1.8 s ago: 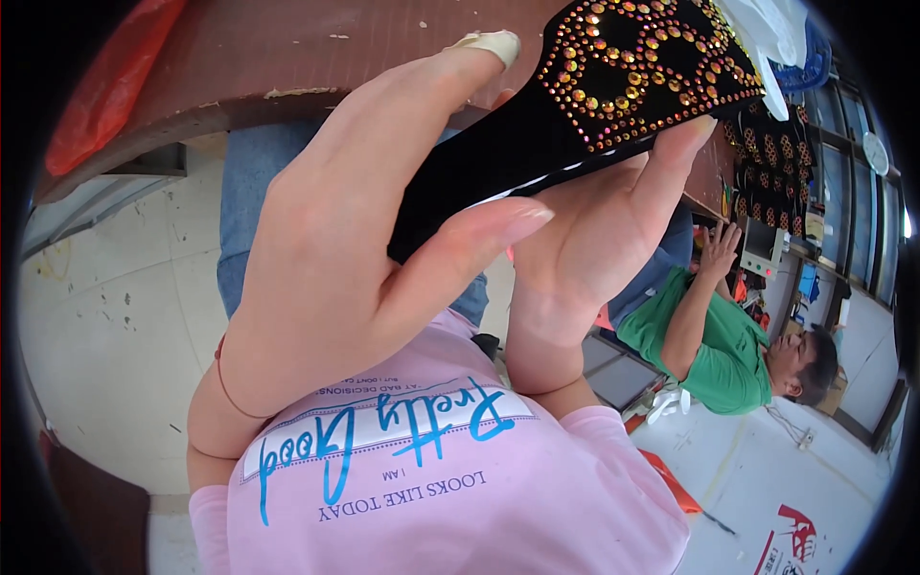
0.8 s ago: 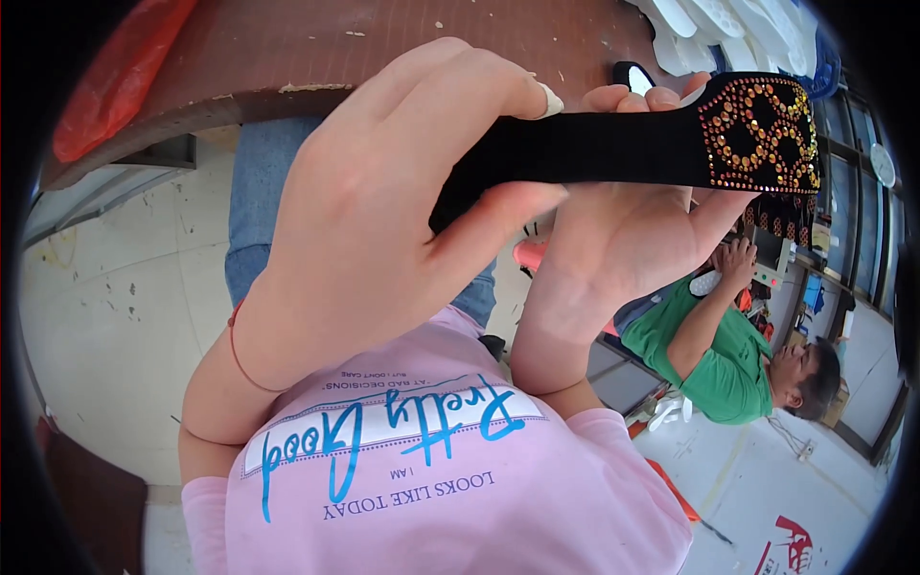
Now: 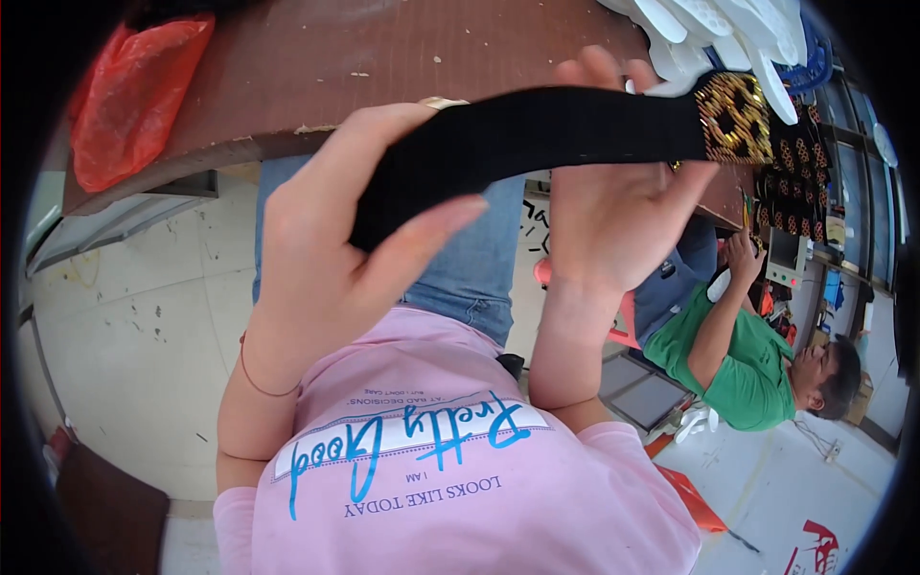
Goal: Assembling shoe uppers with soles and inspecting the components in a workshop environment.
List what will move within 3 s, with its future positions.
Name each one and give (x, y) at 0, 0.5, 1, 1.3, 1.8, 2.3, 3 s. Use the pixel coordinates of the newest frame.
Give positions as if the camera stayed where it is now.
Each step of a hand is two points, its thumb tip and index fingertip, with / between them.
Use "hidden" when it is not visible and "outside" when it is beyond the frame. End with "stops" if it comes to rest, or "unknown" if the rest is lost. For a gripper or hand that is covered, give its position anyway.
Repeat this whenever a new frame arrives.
sole wrapped in black rhinestone fabric: (561, 126) (464, 186) (458, 205) (471, 209) (439, 192) (436, 215) (443, 255)
left hand: (446, 224)/(447, 124) (424, 222)/(443, 139) (444, 240)/(443, 156) (438, 236)/(439, 166) (419, 248)/(458, 145) (418, 264)/(448, 160) (426, 363)/(448, 179)
right hand: (697, 144)/(643, 76) (535, 201)/(512, 138) (508, 235)/(489, 174) (511, 241)/(496, 189) (516, 255)/(512, 195) (514, 261)/(501, 196) (518, 274)/(506, 199)

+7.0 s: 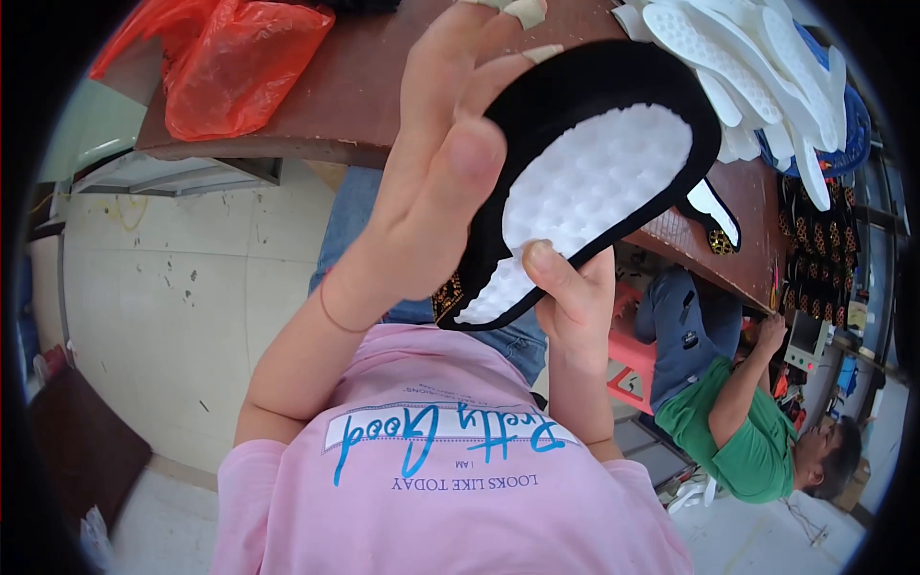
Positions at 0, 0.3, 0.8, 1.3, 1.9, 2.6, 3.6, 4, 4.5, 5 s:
sole wrapped in black rhinestone fabric: (568, 194) (577, 191) (594, 184) (593, 210) (590, 278) (525, 215) (454, 128) (493, 130) (538, 163) (524, 170)
left hand: (526, 117)/(534, 18) (548, 150)/(548, 59) (558, 195)/(553, 97) (541, 231)/(586, 160) (521, 280)/(573, 218) (498, 206)/(522, 192) (414, 159)/(426, 99) (458, 185)/(460, 125) (477, 221)/(485, 150) (462, 220)/(462, 161)
right hand: (526, 256)/(542, 172) (533, 249)/(544, 176) (565, 231)/(566, 185) (605, 234)/(654, 174) (627, 319)/(662, 292) (687, 300)/(691, 195) (549, 304)/(548, 234) (572, 250)/(548, 224) (687, 185)/(609, 136) (583, 197)/(570, 157)

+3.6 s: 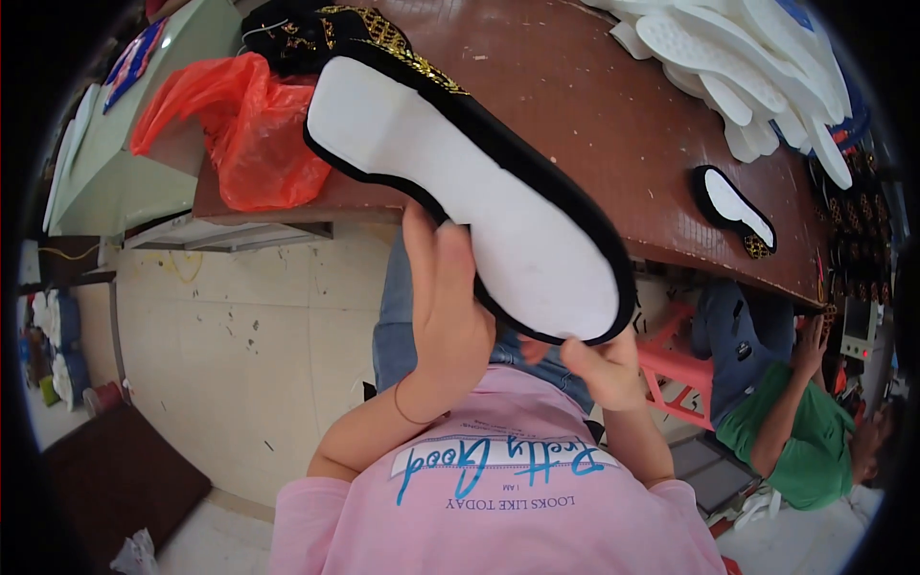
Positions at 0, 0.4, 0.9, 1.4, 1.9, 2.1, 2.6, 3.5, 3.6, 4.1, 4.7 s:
sole wrapped in black rhinestone fabric: (474, 194) (509, 191) (555, 212) (545, 219) (569, 43) (585, 26) (564, 51) (552, 20) stops
white wedge sole: hidden hidden hidden (795, 35) (795, 35) (795, 35) (795, 35) (780, 18) (789, 32) hidden (486, 123)
left hand: (443, 232)/(446, 172) (484, 248)/(479, 191) (507, 274)/(504, 209) (497, 273)/(490, 218) (450, 192)/(442, 148) (483, 209)/(482, 169) (484, 216)/(480, 176) (483, 213)/(481, 176) (481, 216)/(482, 178) (486, 211)/(489, 174) (420, 142)/(457, 111)
right hand: (582, 337)/(577, 272) (593, 287)/(574, 264) (680, 210)/(609, 175) (593, 240)/(579, 202) (585, 63)/(576, 39) (585, 43)/(588, 25) (569, 75)/(586, 37) unknown

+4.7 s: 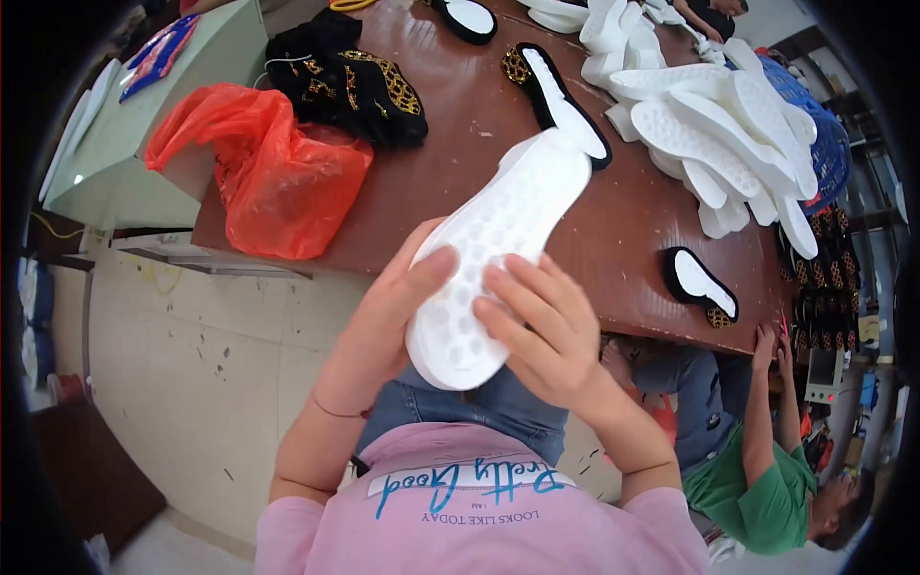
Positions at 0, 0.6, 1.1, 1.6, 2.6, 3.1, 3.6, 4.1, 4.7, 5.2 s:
white wedge sole: (496, 244) (488, 247) (478, 234) (485, 241) stops
left hand: (436, 250)/(466, 215) (460, 261)/(489, 220) (460, 250)/(466, 200) (488, 365)/(419, 134) (500, 573)/(414, 328) (497, 514)/(358, 227) (288, 379)/(271, 243) (270, 243)/(293, 168) (372, 172)/(384, 141) (395, 172)/(394, 153)
right hand: (504, 326)/(490, 299) (532, 157)/(523, 153) (412, 116)/(413, 108) (683, 335)/(638, 260) (807, 403)/(815, 359) (795, 470)/(802, 454) (747, 373)/(745, 345) (668, 431)/(662, 409) (410, 140)/(413, 131) (425, 127)/(426, 133)

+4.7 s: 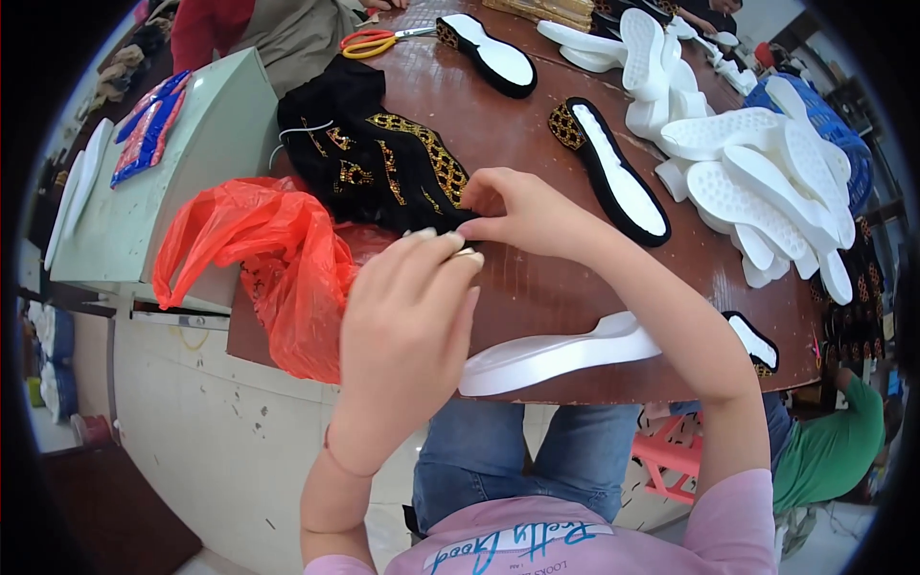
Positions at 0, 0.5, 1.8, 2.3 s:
black fabric strip with rhinestones: (428, 161) (444, 166) (480, 87) (696, 13)
left hand: (460, 296)/(473, 261) (466, 265)/(463, 243) (497, 163)/(488, 146) (412, 144)/(370, 127)
right hand: (479, 223)/(478, 209) (492, 205)/(491, 209) (562, 71)/(543, 79) unknown

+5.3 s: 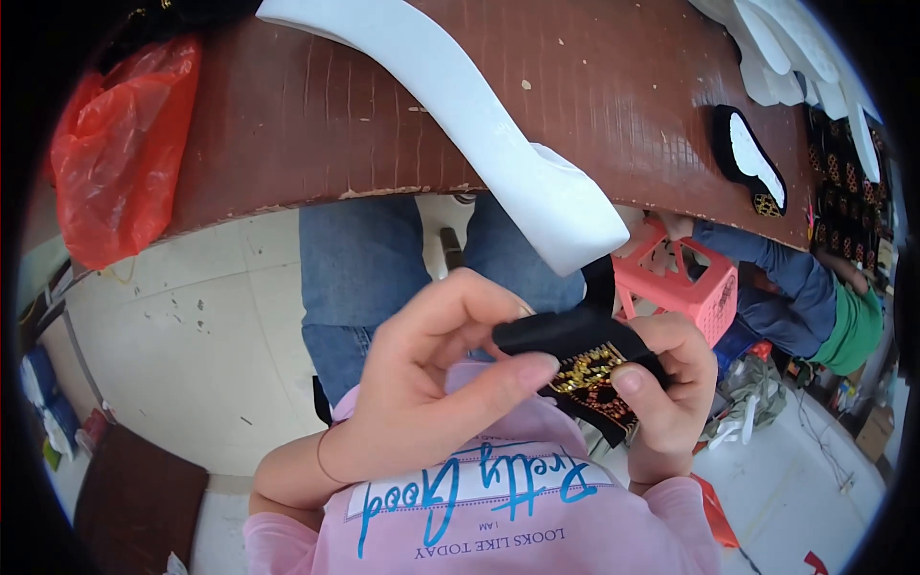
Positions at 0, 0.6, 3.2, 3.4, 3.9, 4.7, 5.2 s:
white wedge sole: (457, 101) (457, 101) (445, 109) (461, 105) (421, 76) stops
black fabric strip with rhinestones: (582, 367) (612, 372) (676, 399) (678, 347) (716, 407) (625, 201) (604, 160)
left hand: (543, 394)/(536, 326) (439, 302)/(411, 239) (475, 72)/(568, 55) (395, 62)/(524, 29) (542, 493)/(580, 283) (564, 158)/(521, 104) (506, 105)/(467, 65)
right hand: (607, 384)/(610, 352) (623, 403)/(627, 380) (701, 418)/(696, 398) (706, 353)/(704, 323) (702, 388)/(697, 375) (663, 285)/(635, 243) (629, 220)/(595, 183)

